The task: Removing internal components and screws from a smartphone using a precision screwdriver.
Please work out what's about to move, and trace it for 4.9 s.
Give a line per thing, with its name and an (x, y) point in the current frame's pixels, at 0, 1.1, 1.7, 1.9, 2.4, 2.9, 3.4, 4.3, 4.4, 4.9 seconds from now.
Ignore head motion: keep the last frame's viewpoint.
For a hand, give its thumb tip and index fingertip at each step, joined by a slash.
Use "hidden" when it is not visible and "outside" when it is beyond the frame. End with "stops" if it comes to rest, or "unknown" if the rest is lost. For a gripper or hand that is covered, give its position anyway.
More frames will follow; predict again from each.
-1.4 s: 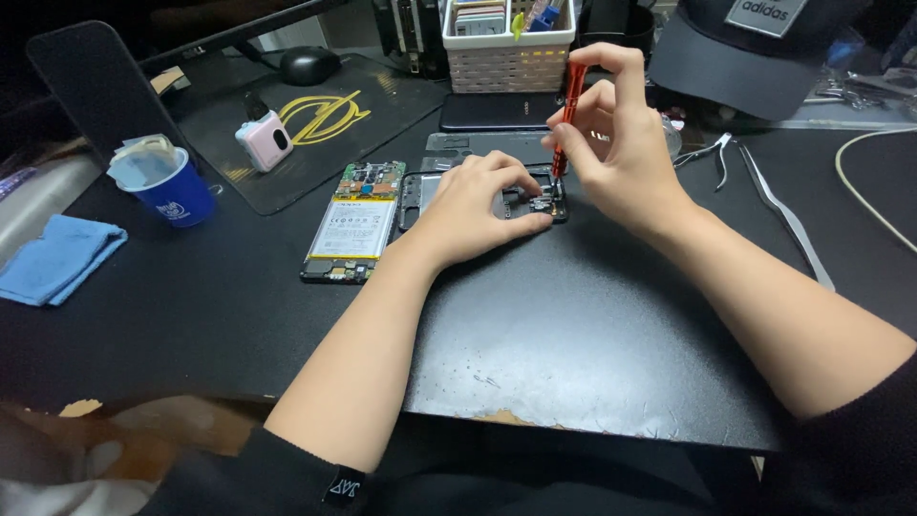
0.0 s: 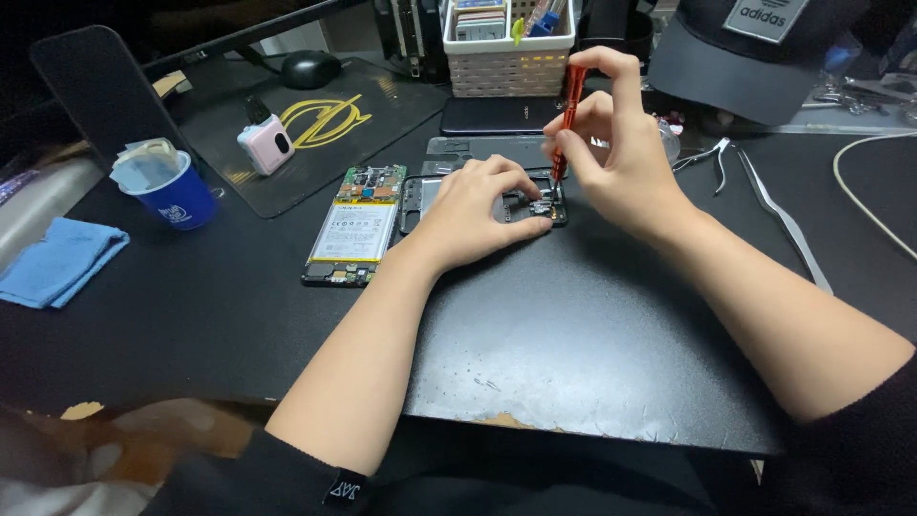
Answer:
red precision screwdriver: (567, 122) (573, 124) (568, 126) (574, 125) (565, 129) (571, 124) (583, 118) (601, 104) stops
left hand: (549, 225)/(538, 206) (549, 225)/(538, 206) (549, 225)/(539, 208) (560, 226)/(539, 209) (569, 225)/(534, 209) (577, 224)/(537, 206) (575, 221)/(536, 206) (542, 195)/(553, 184) (543, 194)/(555, 183) (551, 193)/(549, 189)
right hand: (560, 135)/(573, 69) (567, 132)/(579, 69) (550, 138)/(576, 71) (573, 132)/(582, 67) (548, 138)/(568, 77) (559, 131)/(580, 71) (571, 116)/(602, 64) (595, 87)/(626, 78) (592, 87)/(631, 53) (591, 101)/(628, 45)

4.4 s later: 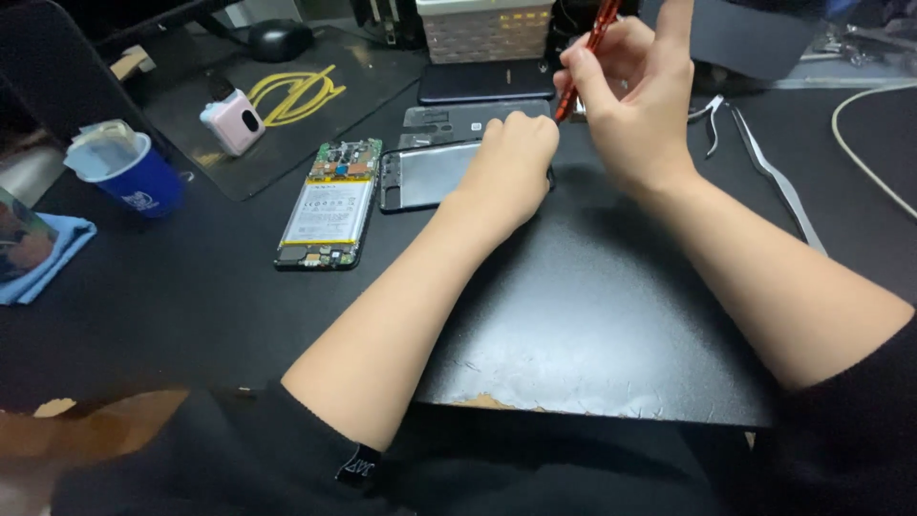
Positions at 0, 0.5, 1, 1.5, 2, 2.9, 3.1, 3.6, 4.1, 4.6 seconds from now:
red precision screwdriver: (585, 60) (583, 61) (587, 55) (598, 49) (601, 46) (598, 51) (601, 48) (610, 49) (607, 49) (604, 56)
left hand: (531, 165)/(543, 153) (537, 163)/(536, 159) (520, 170)/(543, 151) (521, 177)/(540, 165) (523, 172)/(536, 171) (521, 174)/(529, 169) (511, 150)/(506, 164) (465, 96)/(463, 113) (475, 107)/(489, 125) (503, 96)/(496, 114)
right hand: (575, 44)/(615, 3) (573, 59)/outside (573, 63)/outside (588, 52)/outside (591, 46)/outside (586, 48)/outside (592, 47)/outside (598, 44)/outside (593, 41)/outside (595, 40)/(627, 17)

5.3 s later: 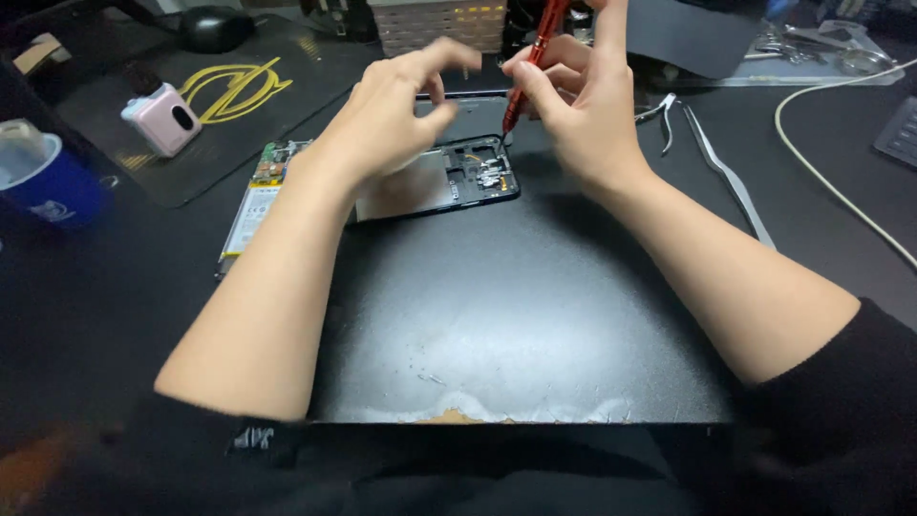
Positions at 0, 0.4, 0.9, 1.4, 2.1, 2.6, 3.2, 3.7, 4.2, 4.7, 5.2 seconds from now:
red precision screwdriver: (532, 64) (515, 83) (530, 76) (530, 90) (510, 123) (509, 123) (513, 112) (515, 106) (519, 96) (527, 78) (521, 85)
small silver metal bracket: (489, 179) (489, 179) (489, 179) (489, 179) (489, 197) (489, 195) (322, 104) (416, 119) (427, 136) hidden hidden
left hand: (444, 105)/(481, 67) (491, 215)/(467, 141) (498, 205)/(481, 176) (500, 204)/(484, 183) (494, 215)/(481, 195) (501, 205)/(480, 200) (324, 104)/(320, 113) (414, 111)/(416, 117) (417, 134)/(422, 137) (496, 205)/(481, 149) (492, 231)/(475, 169)
right hand: (518, 64)/outside (499, 86)/(535, 29) (513, 76)/(546, 23) (513, 83)/(548, 36) (491, 119)/(511, 73) (491, 117)/(511, 71) (496, 107)/(519, 55) (500, 101)/(524, 51) (505, 90)/(531, 39) (510, 70)/(542, 16) (504, 79)/(537, 24)

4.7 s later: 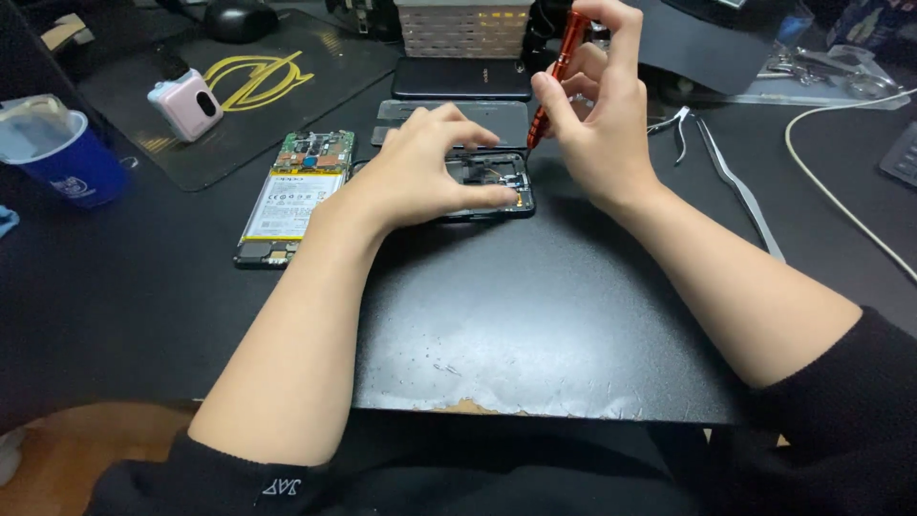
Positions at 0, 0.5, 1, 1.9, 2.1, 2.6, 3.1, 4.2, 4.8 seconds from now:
red precision screwdriver: (555, 80) (549, 86) (535, 89) (551, 79) (570, 67) (570, 137) (558, 153) (584, 107) (552, 102)
opened phone body with battery: (294, 201) (294, 201) (294, 201) (294, 201) (294, 201) (266, 206) stops
small black and silver phone component: (513, 181) (513, 181) (513, 181) (513, 181) (513, 181) (513, 181) (509, 185) (523, 126) (501, 116)
left hand: (514, 203)/(501, 149) (509, 228)/(494, 168) (500, 224)/(495, 176) (499, 224)/(493, 177) (496, 228)/(492, 179) (484, 229)/(479, 180) (484, 236)/(476, 179) (491, 230)/(487, 185) (387, 96)/(400, 117)
right hand: (538, 72)/(574, 20) (531, 80)/(570, 28) (523, 87)/(546, 30) (542, 75)/(565, 16) (560, 53)/outside (535, 189)/(535, 170) (527, 189)/(521, 164) (543, 145)/(550, 140) (517, 132)/(522, 132)

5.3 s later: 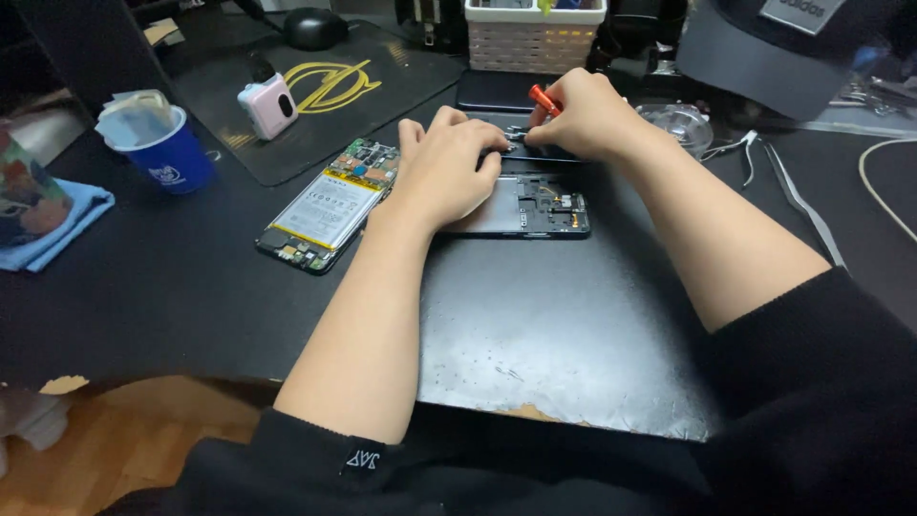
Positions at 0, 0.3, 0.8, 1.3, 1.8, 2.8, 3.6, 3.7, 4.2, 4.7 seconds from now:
red precision screwdriver: (556, 112) (550, 114) (626, 41) (637, 79) (618, 105) (607, 115) (585, 117) (591, 115) (583, 117) (579, 114)
left hand: (491, 155)/(509, 153) (492, 157)/(509, 155) (508, 155)/(509, 149) (514, 151)/(507, 144) (528, 145)/(554, 88) (570, 247)/(564, 174) (565, 243)/(560, 174) (566, 243)/(562, 176) (564, 239)/(558, 173) (562, 238)/(554, 172)
right hand: (530, 140)/(534, 136) (518, 145)/(526, 138) (620, 8)/(599, 15) (643, 38)/(619, 43) (618, 72)/(613, 86) (608, 82)/(603, 98) (576, 106)/(599, 63) (584, 104)/(604, 61) (556, 129)/(588, 58) (564, 126)/(580, 51)

